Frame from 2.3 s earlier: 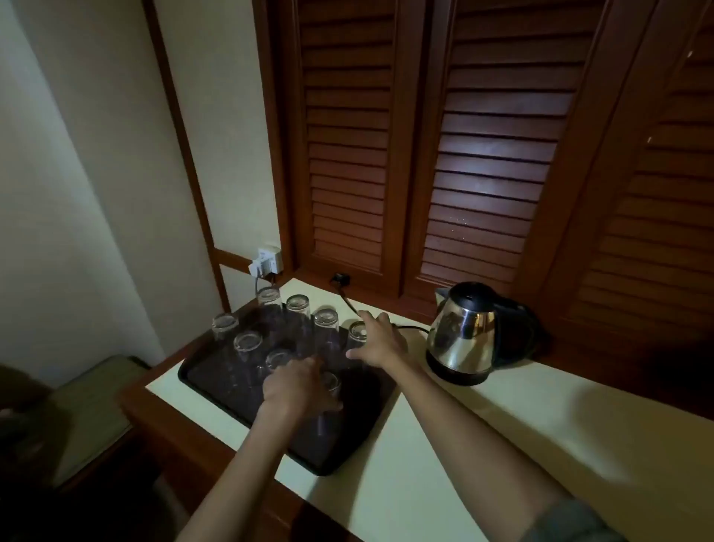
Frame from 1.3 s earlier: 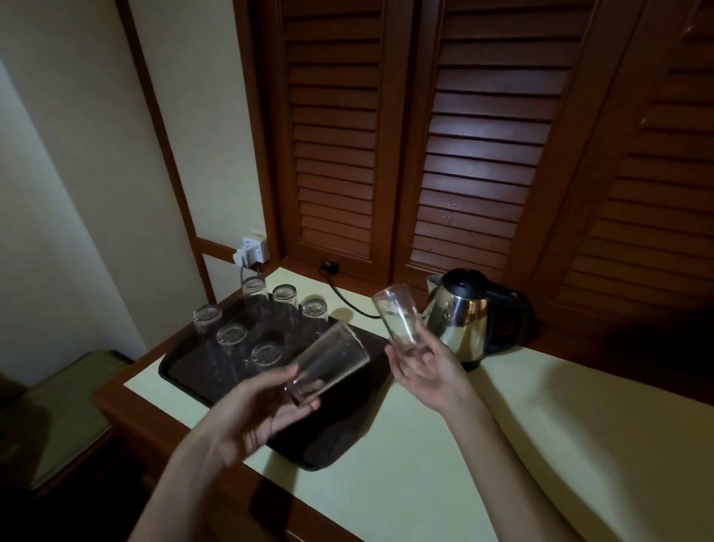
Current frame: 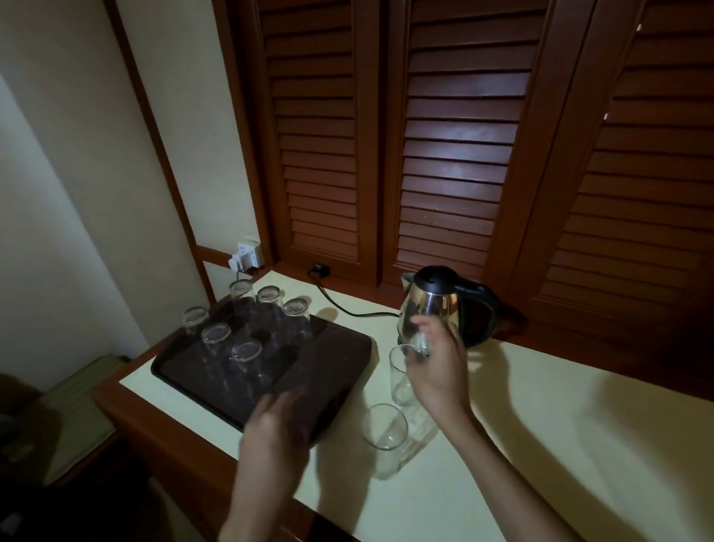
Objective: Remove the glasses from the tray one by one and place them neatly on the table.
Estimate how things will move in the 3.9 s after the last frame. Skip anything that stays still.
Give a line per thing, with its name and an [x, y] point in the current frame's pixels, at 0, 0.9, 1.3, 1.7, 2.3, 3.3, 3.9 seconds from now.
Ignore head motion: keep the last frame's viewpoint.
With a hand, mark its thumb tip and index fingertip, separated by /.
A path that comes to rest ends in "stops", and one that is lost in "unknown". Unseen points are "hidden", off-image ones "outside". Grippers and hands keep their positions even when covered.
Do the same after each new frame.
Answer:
clear drinking glass: [250, 364] [257, 354] [273, 327] [342, 346] [503, 487] hidden hidden
clear drinking glass: [297, 320] [297, 314] [317, 285] [405, 311] [494, 399] stops
left hand: [294, 444]/[306, 392] [256, 343]/[248, 336] [252, 328]/[267, 339] [361, 382]/[348, 350] [553, 533]/[500, 492] [229, 346]/[223, 334] [223, 336]/[215, 327]
right hand: [413, 354]/[413, 321] [283, 316]/[295, 298] [325, 279]/[328, 289] [407, 338]/[396, 321] [483, 435]/[503, 405] [291, 330]/[289, 312] [259, 312]/[265, 287]

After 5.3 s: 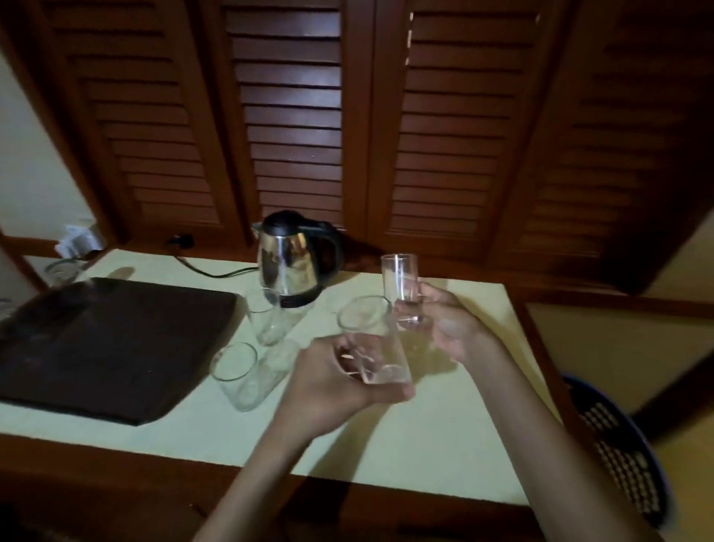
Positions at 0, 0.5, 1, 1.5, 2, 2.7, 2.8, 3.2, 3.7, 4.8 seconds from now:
clear drinking glass: [376, 346] [427, 394] [426, 385] stops
clear drinking glass: [402, 291] [418, 321] stops
clear drinking glass: [4, 314] [4, 314] [4, 314] [4, 314] [4, 326] [4, 314] outside outside [277, 290] [518, 402]
clear drinking glass: [66, 278] [66, 278] [66, 278] [66, 278] [57, 279] [56, 257] [61, 244] [87, 225] [352, 214] [499, 337]
left hand: [411, 397]/[385, 362] [449, 428]/[420, 392] [348, 426]/[364, 369] [33, 348]/[18, 337] [10, 321]/outside outside outside outside/[18, 311] [296, 332]/[288, 282] [536, 436]/[502, 392]
right hand: [396, 308]/[395, 287] [407, 349]/[418, 318] [419, 300]/[426, 266] [106, 302]/[100, 285] [36, 296]/[44, 251] [43, 258]/[63, 238] [50, 239]/[72, 239] [80, 227]/[91, 241] [348, 235]/[343, 217] [485, 367]/[496, 330]

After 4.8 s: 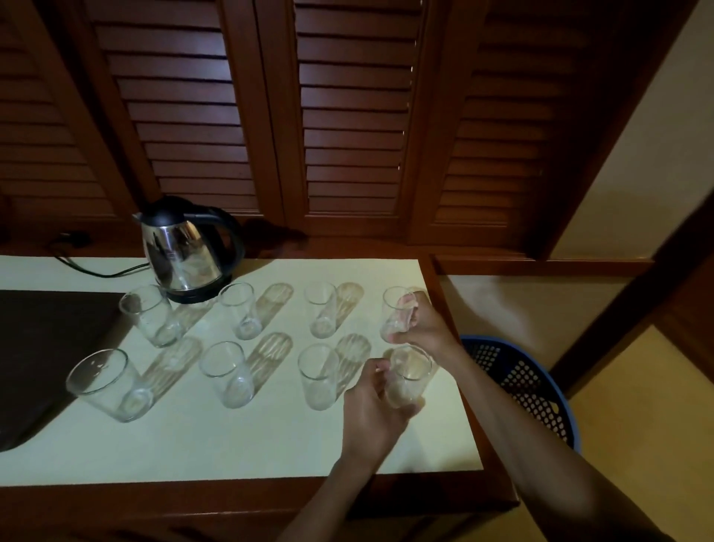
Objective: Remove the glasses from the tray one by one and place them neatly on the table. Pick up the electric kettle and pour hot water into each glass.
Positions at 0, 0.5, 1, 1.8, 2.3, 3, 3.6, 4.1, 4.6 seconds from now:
clear drinking glass: [112, 386] [112, 386] [112, 386] [112, 386] [112, 386] [112, 386] [115, 380] [108, 400] [120, 405]
steel electric kettle with black handle: [184, 249] [184, 249] [186, 252] [179, 199] [169, 267] [161, 450] [146, 480] [164, 471] [174, 466]
left hand: [424, 407]/[395, 369] [176, 244]/[182, 226] [159, 228]/[167, 206] [127, 162]/[154, 134] [75, 217]/[143, 157] [75, 418]/[52, 358] [126, 405]/[108, 361] [101, 447]/[96, 373] [121, 450]/[102, 382]
right hand: [388, 345]/[402, 307] [243, 216]/[255, 205] [189, 228]/[203, 234] [174, 162]/[190, 163] [160, 221]/[179, 216] [132, 445]/[145, 454] [116, 472]/[98, 515] [134, 469]/[134, 489] [105, 474]/[151, 447]

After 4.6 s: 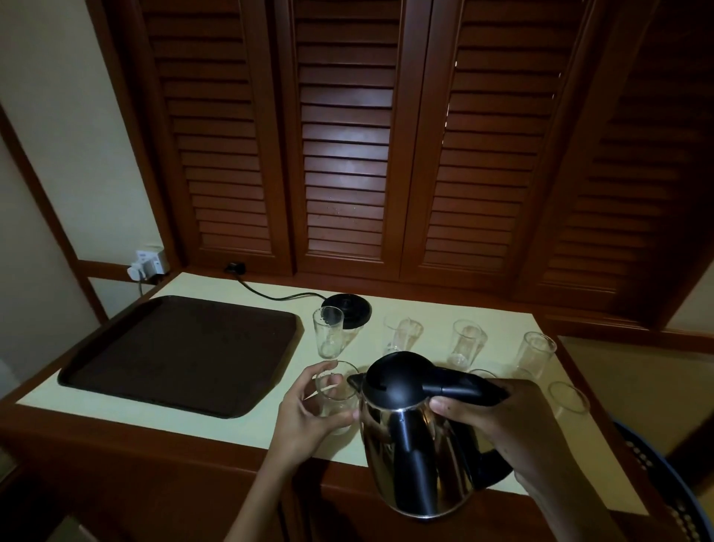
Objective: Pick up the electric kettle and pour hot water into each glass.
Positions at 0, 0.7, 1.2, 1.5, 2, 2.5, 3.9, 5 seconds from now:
clear drinking glass: [337, 391] [336, 397] [335, 400] [336, 402] [334, 408] [335, 410] [337, 418] [325, 377]
steel electric kettle with black handle: [415, 435] [419, 432] [422, 438] [425, 440] [425, 447] [429, 447] [433, 447] [455, 437]
left hand: [360, 421]/[339, 368] [360, 428]/[338, 374] [360, 435]/[339, 378] [358, 438]/[338, 381] [359, 444]/[336, 383] [356, 444]/[335, 385] [358, 451]/[340, 395] [351, 392]/[324, 355]
right hand: [428, 412]/[444, 403] [429, 407]/[447, 400] [424, 410]/[450, 405] [428, 410]/[455, 407] [432, 416]/[447, 406] [444, 411]/[452, 406] [433, 411]/[456, 412] [476, 420]/[486, 401]

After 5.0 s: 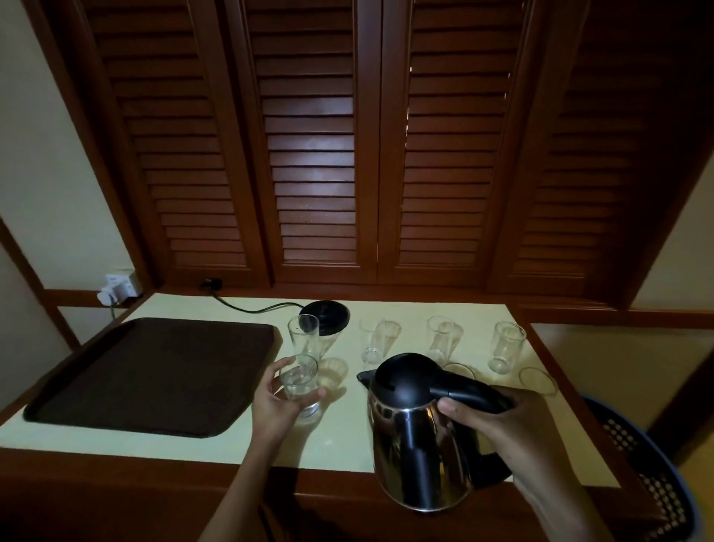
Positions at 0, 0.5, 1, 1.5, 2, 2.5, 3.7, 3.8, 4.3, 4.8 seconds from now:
clear drinking glass: hidden [385, 388] [385, 388] [381, 391] [372, 404] [363, 412] [356, 412] stops
steel electric kettle with black handle: [419, 431] [453, 437] [472, 437] [468, 435] [450, 438] [446, 438] stops
left hand: [327, 399]/[298, 364] [335, 447]/[300, 419] [402, 403]/[361, 362] [402, 408]/[378, 373] [392, 428]/[371, 381] [384, 435]/[364, 388] [376, 432]/[356, 389] stops
right hand: [438, 412]/[448, 393] [476, 420]/[481, 404] [492, 418]/[502, 400] [488, 413]/[497, 401] [470, 413]/[479, 403] [451, 405]/[469, 403] [443, 402]/[461, 392] [442, 400]/[462, 391] [442, 398]/[466, 398] [439, 401]/[460, 397]

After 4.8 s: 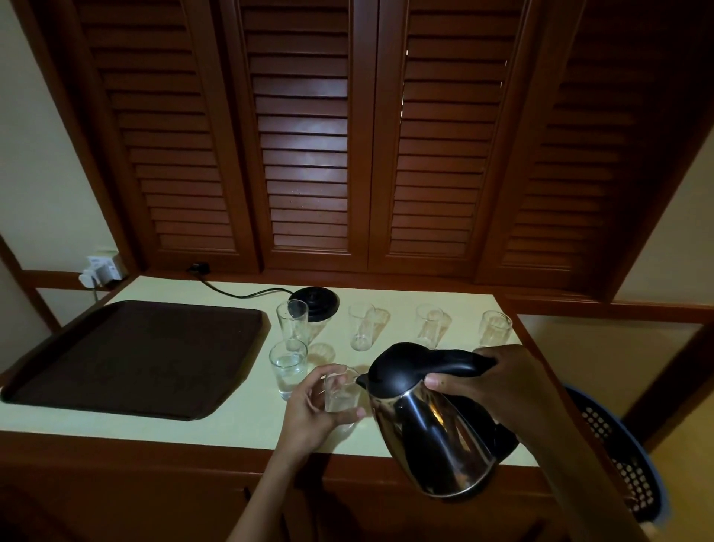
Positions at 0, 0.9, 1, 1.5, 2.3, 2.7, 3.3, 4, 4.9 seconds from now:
clear drinking glass: [341, 397] [340, 397] [341, 398] [344, 400] [352, 372] [358, 370] stops
clear drinking glass: hidden hidden hidden hidden hidden hidden [443, 377] [434, 378] [385, 399]
steel electric kettle with black handle: [430, 419] [425, 418] [425, 418] [425, 421] [436, 409] [466, 415] [523, 433] [518, 430] [467, 427]
left hand: [360, 418]/[344, 376] [360, 420]/[342, 376] [358, 420]/[342, 377] [359, 425]/[344, 381] [370, 387]/[349, 352] [380, 382]/[351, 348] [455, 406]/[418, 358] [447, 401]/[433, 361] [402, 425]/[385, 379]
right hand: [427, 384]/[448, 381] [423, 381]/[444, 379] [423, 381]/[444, 378] [423, 386]/[443, 379] [451, 383]/[471, 389] [485, 387]/[524, 411] [545, 406]/[571, 405] [541, 405]/[564, 407] [470, 391]/[495, 394]

